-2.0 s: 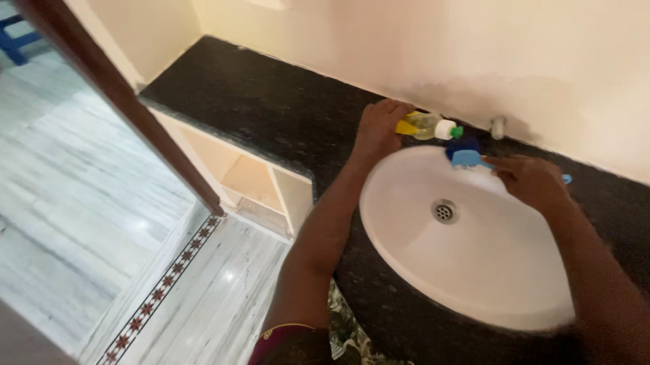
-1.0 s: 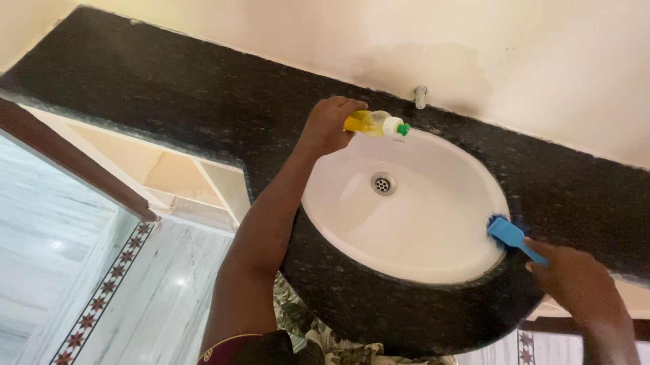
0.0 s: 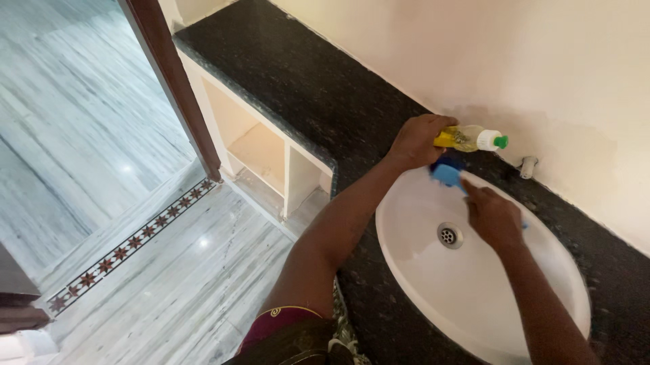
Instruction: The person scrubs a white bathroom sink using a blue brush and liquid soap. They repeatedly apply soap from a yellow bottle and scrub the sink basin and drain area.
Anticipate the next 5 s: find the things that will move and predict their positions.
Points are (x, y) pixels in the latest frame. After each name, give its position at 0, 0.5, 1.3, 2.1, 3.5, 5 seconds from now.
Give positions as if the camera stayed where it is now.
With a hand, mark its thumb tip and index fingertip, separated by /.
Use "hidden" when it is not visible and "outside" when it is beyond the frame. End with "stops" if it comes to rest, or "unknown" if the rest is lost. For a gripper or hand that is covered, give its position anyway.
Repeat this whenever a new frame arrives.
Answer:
yellow liquid soap bottle: (465, 138) (474, 141) (479, 154) (478, 158) (477, 164) (475, 175)
blue scrub brush: (459, 182) (437, 278) (432, 255) (429, 256) (452, 260) (471, 224)
left hand: (444, 149)/(455, 122) (452, 151)/(464, 124) (452, 159)/(472, 135) (455, 167)/(475, 142) (452, 172)/(475, 149) (447, 176)/(471, 159)
right hand: (465, 201)/(462, 179) (452, 287)/(436, 269) (449, 272)/(437, 255) (441, 272)/(434, 253) (464, 275)/(456, 262) (479, 245)/(476, 229)

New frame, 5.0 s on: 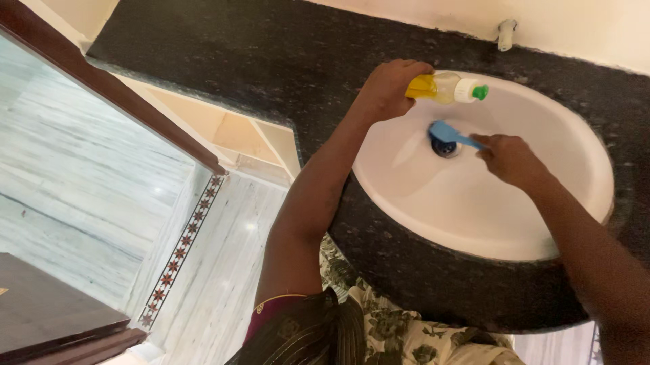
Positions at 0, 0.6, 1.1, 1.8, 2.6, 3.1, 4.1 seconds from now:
yellow liquid soap bottle: (441, 87) (445, 86) (445, 100) (440, 107) (463, 117) (454, 103) (439, 84)
blue scrub brush: (459, 139) (541, 163) (535, 187) (492, 232) (524, 252) (488, 231) (446, 155)
left hand: (413, 99)/(430, 71) (414, 98)/(432, 72) (409, 99)/(437, 83) (407, 99)/(429, 90) (430, 107)/(456, 99) (418, 102)/(446, 88) (416, 107)/(431, 71)
right hand: (473, 159)/(466, 142) (569, 175)/(553, 160) (561, 198)/(544, 181) (513, 240)/(506, 226) (491, 234)/(482, 220) (519, 230)/(509, 224) (474, 168)/(463, 157)

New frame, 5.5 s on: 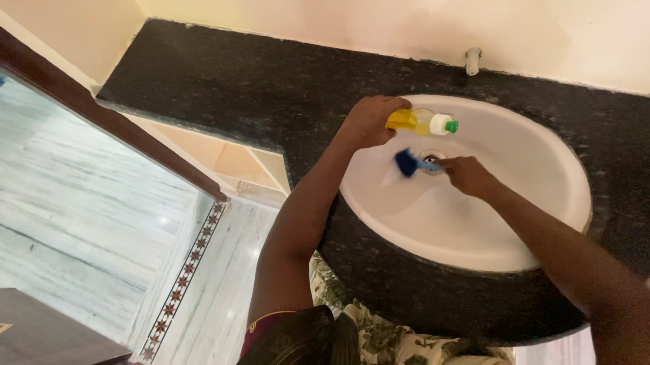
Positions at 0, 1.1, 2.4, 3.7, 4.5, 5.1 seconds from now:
yellow liquid soap bottle: (416, 121) (416, 125) (427, 140) (427, 143) (428, 126) (429, 132)
blue scrub brush: (421, 165) (399, 177) (449, 213) (463, 218) (440, 165) (401, 195)
left hand: (393, 132)/(408, 107) (392, 134)/(408, 112) (395, 140)/(418, 126) (395, 139)/(419, 128) (398, 125)/(419, 108) (397, 124)/(420, 114)
right hand: (445, 169)/(433, 161) (433, 181)/(418, 173) (480, 214)/(462, 206) (501, 215)/(478, 208) (448, 177)/(442, 165) (428, 203)/(416, 190)

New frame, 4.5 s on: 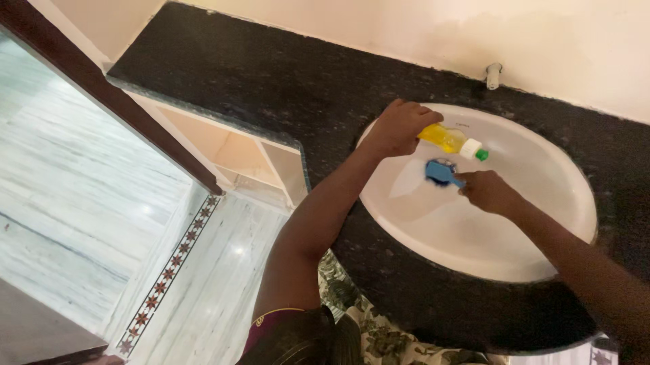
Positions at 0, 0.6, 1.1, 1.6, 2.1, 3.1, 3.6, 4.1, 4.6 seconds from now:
yellow liquid soap bottle: (447, 139) (446, 145) (432, 113) (421, 103) (421, 115) (410, 103) (408, 104) (427, 115) (423, 120)
blue scrub brush: (451, 178) (411, 204) (463, 197) (497, 128) (536, 153) (421, 128) (447, 127) (571, 164) (547, 147)
left hand: (417, 135)/(439, 121) (415, 134)/(439, 126) (407, 126)/(420, 99) (385, 106)/(403, 87) (389, 115)/(404, 96) (381, 108)/(393, 86) (376, 112)/(387, 87) (395, 114)/(411, 96) (394, 115)/(410, 100)
right hand: (459, 191)/(453, 178) (437, 215)/(425, 201) (485, 211)/(468, 196) (514, 146)/(508, 131) (552, 176)/(546, 155) (440, 140)/(431, 123) (461, 143)/(454, 125) (588, 181)/(584, 161) (558, 169)/(560, 147)

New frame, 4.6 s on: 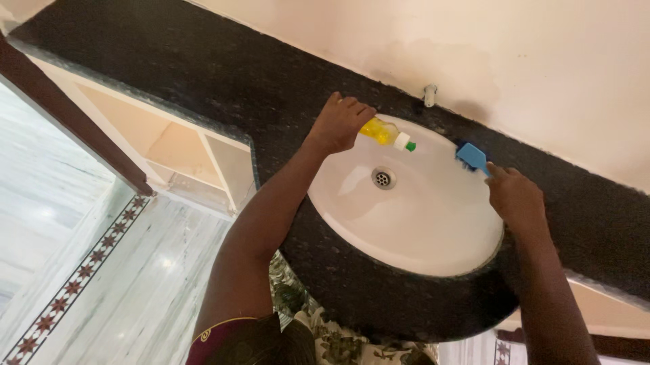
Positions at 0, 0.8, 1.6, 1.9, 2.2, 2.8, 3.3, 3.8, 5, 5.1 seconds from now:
yellow liquid soap bottle: (382, 132) (382, 135) (386, 130) (389, 129) (391, 122) (388, 112) (387, 116) (390, 117) (395, 142) (394, 140)
blue scrub brush: (481, 164) (514, 211) (459, 256) (482, 264) (388, 229) (347, 166) (363, 146) (366, 190) (399, 232) (379, 226)
left hand: (355, 124)/(371, 112) (358, 128)/(373, 114) (360, 125)/(378, 110) (360, 118)/(379, 105) (361, 114)/(377, 99) (357, 110)/(372, 91) (359, 112)/(372, 95) (362, 115)/(375, 98) (369, 140)/(387, 124) (367, 140)/(387, 121)
right hand: (490, 183)/(491, 165) (526, 217)/(526, 212) (475, 251)/(471, 248) (487, 253)/(485, 257) (402, 234)/(394, 224) (364, 174)/(351, 168) (378, 152)/(370, 143) (372, 201)/(363, 189) (421, 237)/(403, 228) (402, 231)/(387, 223)

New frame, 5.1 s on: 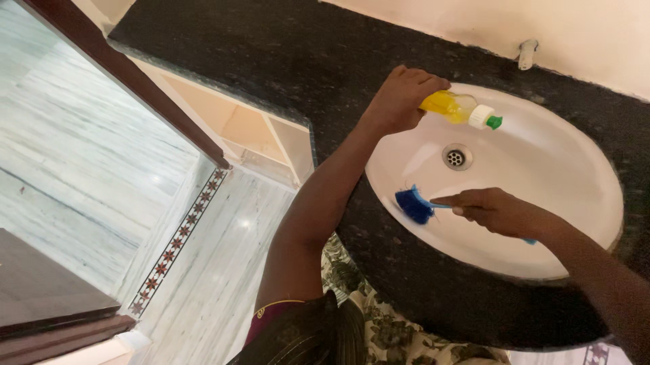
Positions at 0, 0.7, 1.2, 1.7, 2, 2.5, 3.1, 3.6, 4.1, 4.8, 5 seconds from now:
yellow liquid soap bottle: (455, 107) (453, 105) (451, 103) (449, 105) (456, 107) (455, 110) (455, 112) (454, 116) (448, 119) (452, 124) (454, 124)
blue scrub brush: (433, 206) (424, 178) (481, 191) (452, 216) (524, 176) (461, 166) (415, 175) (443, 206) (470, 221) (581, 169) (582, 191)
left hand: (422, 109)/(447, 85) (422, 104)/(442, 86) (418, 101)/(440, 81) (414, 103)/(438, 86) (421, 104)/(444, 88) (426, 107)/(446, 89) (423, 106)/(444, 89) (419, 112)/(443, 96) (413, 117)/(439, 102) (416, 118)/(443, 106) (417, 118)/(444, 106)
right hand: (460, 213)/(442, 203) (431, 186)/(421, 177) (493, 214)/(497, 200) (483, 224)/(471, 213) (539, 195)/(533, 183) (471, 173)/(467, 167) (442, 181)/(429, 175) (470, 210)/(455, 204) (503, 227)/(489, 220) (603, 190)/(590, 181) (597, 201)/(578, 198)

